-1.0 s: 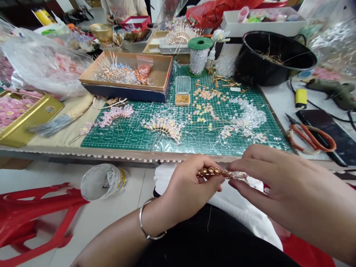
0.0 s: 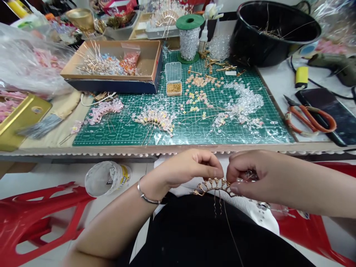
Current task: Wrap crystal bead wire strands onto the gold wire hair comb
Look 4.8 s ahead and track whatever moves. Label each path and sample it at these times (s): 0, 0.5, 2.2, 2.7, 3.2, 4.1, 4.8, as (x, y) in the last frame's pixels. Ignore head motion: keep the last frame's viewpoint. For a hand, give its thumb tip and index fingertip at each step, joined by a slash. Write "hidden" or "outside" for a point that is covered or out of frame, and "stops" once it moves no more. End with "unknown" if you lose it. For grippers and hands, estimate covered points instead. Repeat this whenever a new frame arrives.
gold wire hair comb: (216, 186) (222, 188) (212, 179) (213, 166) (188, 130) (200, 145) (208, 141)
crystal bead wire strands: (247, 179) (246, 180) hidden hidden (216, 110) (221, 116) (218, 115)
left hand: (228, 178)/(222, 177) (218, 172)/(217, 183) (223, 194)/(225, 190) (224, 169)/(229, 177) (201, 129)/(207, 136) (205, 145)/(215, 134) (204, 143)/(213, 129)

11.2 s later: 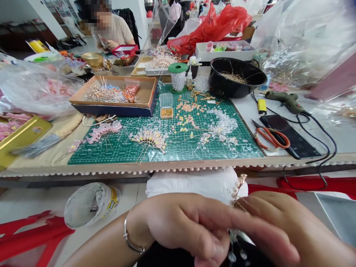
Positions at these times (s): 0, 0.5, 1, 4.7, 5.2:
gold wire hair comb: (239, 187) (247, 201) (222, 204) (239, 169) (217, 159)
crystal bead wire strands: (236, 241) (230, 186) (233, 235) (254, 161) (230, 148)
left hand: outside (235, 263)/outside (249, 218)/(223, 222) (247, 168)/(238, 186) (225, 154)/(225, 172)
right hand: (243, 214)/(248, 231) (248, 197)/(249, 205) (241, 220)/(238, 230) unknown

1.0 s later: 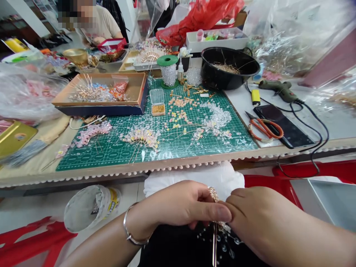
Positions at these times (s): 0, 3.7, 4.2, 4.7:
gold wire hair comb: (214, 202) (230, 165) (208, 156) (214, 162)
crystal bead wire strands: (225, 234) (246, 155) (221, 143) (227, 148)
left hand: (238, 217)/(214, 222) (238, 163)/(230, 182) (215, 150)/(216, 168) (218, 160)/(217, 182)

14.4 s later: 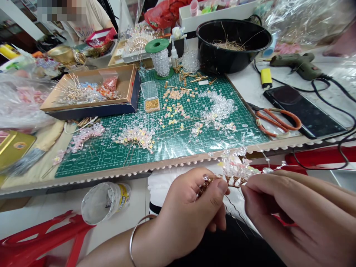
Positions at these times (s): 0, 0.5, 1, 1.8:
gold wire hair comb: (220, 182) (218, 183) (217, 182) (207, 181)
left hand: (224, 177)/(222, 199) (227, 183)/(222, 207) (226, 184)/(218, 208) (224, 182)/(224, 182)

